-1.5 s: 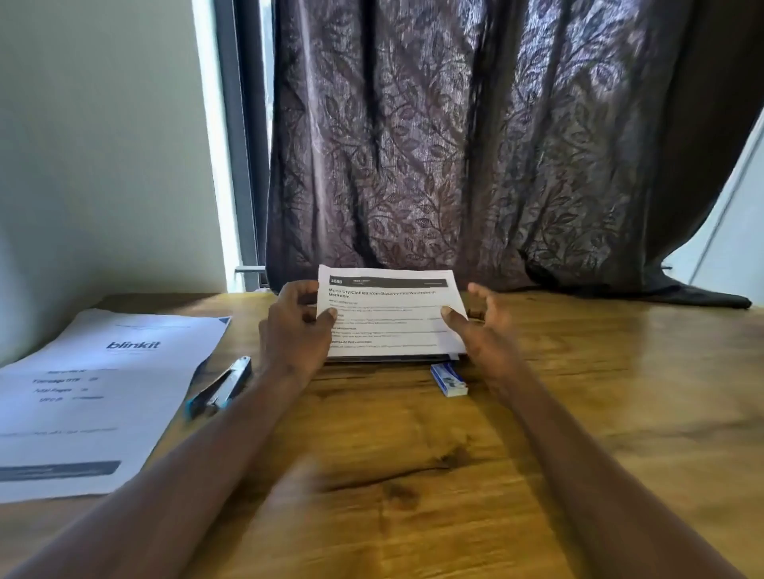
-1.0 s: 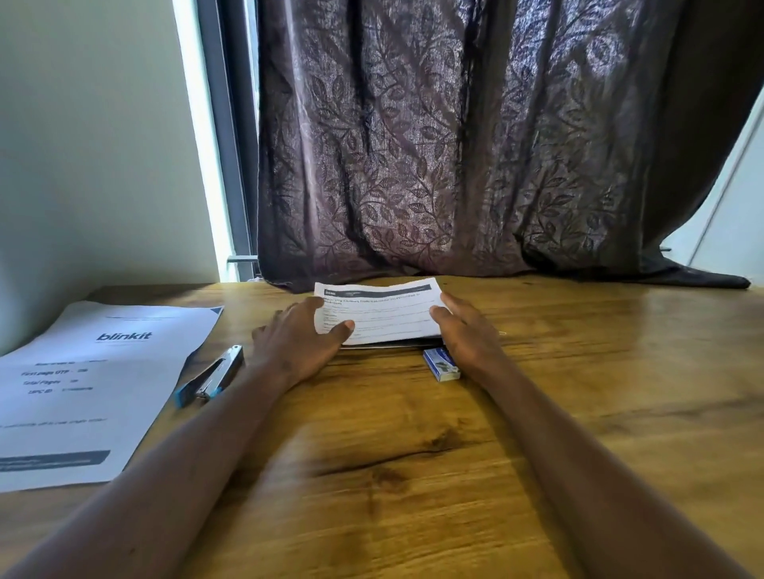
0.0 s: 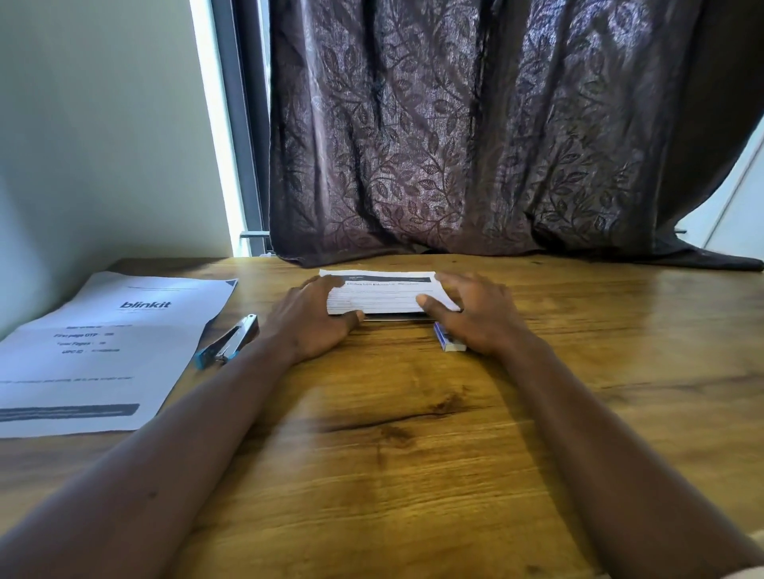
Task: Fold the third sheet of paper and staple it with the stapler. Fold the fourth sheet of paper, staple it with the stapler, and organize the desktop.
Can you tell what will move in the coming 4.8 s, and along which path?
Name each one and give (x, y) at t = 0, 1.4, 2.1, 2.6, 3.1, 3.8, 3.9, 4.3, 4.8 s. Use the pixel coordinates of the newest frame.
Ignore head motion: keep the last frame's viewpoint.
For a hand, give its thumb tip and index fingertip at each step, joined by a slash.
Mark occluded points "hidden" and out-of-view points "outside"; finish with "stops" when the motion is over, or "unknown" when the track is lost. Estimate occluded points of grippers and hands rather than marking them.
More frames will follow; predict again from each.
folded printed sheet with dark header: (384, 293) (346, 294) stops
white blinkit paper sheet: (105, 343) (140, 351) (118, 330) (132, 67) (292, 196) (295, 221) (295, 224) (292, 240) (287, 311)
left hand: (364, 310)/(345, 280) (143, 325)/(76, 307) (47, 251)/(18, 209) (89, 11)/outside (207, 237)/(211, 215) (228, 264)/(235, 251) (231, 264)/(237, 257) (224, 268)/(223, 264) (225, 280)/(224, 229)
right hand: (420, 295)/(434, 274) (236, 339)/(249, 299) (239, 330)/(258, 277) (304, 266)/(326, 248) (382, 237)/(340, 255) (367, 239)/(363, 255) (367, 239)/(360, 257) (348, 275)/(372, 259) (344, 271)/(372, 232)

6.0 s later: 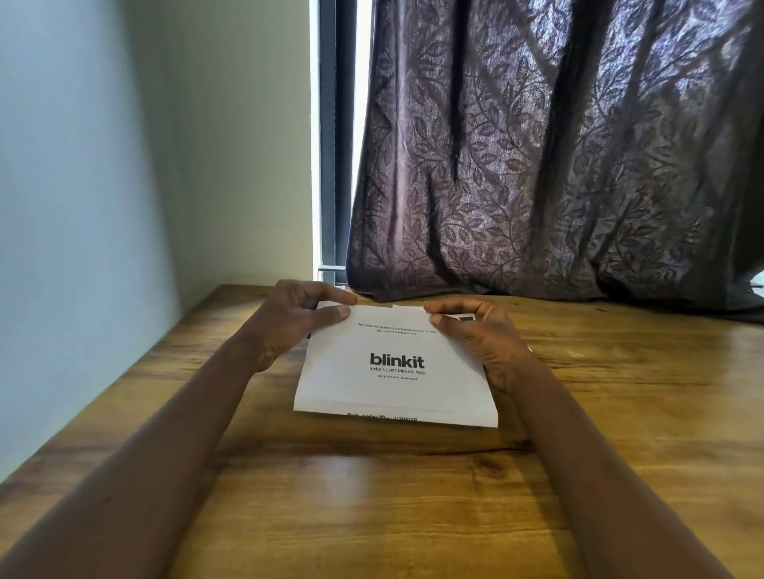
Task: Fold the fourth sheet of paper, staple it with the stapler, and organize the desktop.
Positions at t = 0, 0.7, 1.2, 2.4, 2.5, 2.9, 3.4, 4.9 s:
white blinkit paper sheet: (396, 364) (424, 414) (426, 417) (441, 420) (435, 418) (431, 419) (426, 410) (417, 404)
blue and silver stapler: (330, 370) (330, 370) (330, 370) (330, 370) (330, 370) (330, 370) hidden (362, 323)
left hand: (347, 309)/(354, 304) (403, 363)/(409, 349) (391, 368)/(396, 354) (432, 427)/(423, 384) (432, 429)/(423, 385) (429, 423)/(422, 388) (405, 380)/(389, 352) (358, 321)/(356, 304)
right hand: (429, 322)/(428, 312) (446, 408)/(440, 381) (434, 418)/(435, 388) (505, 432)/(493, 400) (470, 400)/(461, 376) (409, 362)/(415, 361) (412, 358)/(420, 364) (390, 349)/(396, 349)

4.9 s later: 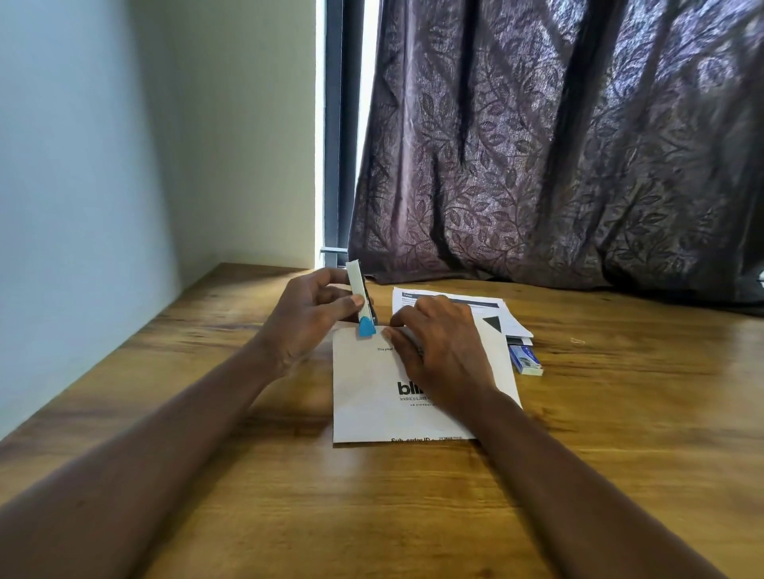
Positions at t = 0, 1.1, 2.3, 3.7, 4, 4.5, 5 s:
white blinkit paper sheet: (415, 382) (418, 388) (412, 387) (460, 302) (458, 310) stops
blue and silver stapler: (362, 300) (371, 319) (319, 335) (308, 340) (308, 340) (308, 340) (316, 335)
left hand: (358, 298)/(357, 281) (369, 322)/(377, 300) (332, 328)/(314, 326) (422, 295)/(407, 279) (423, 305)/(411, 303) (425, 297)/(395, 292) (325, 340)/(291, 323)
right hand: (389, 326)/(396, 328) (370, 347)/(385, 327) (397, 337)/(395, 328) (512, 303)/(519, 302) (515, 311)/(513, 320) (523, 305)/(521, 323) (513, 354)/(520, 338)

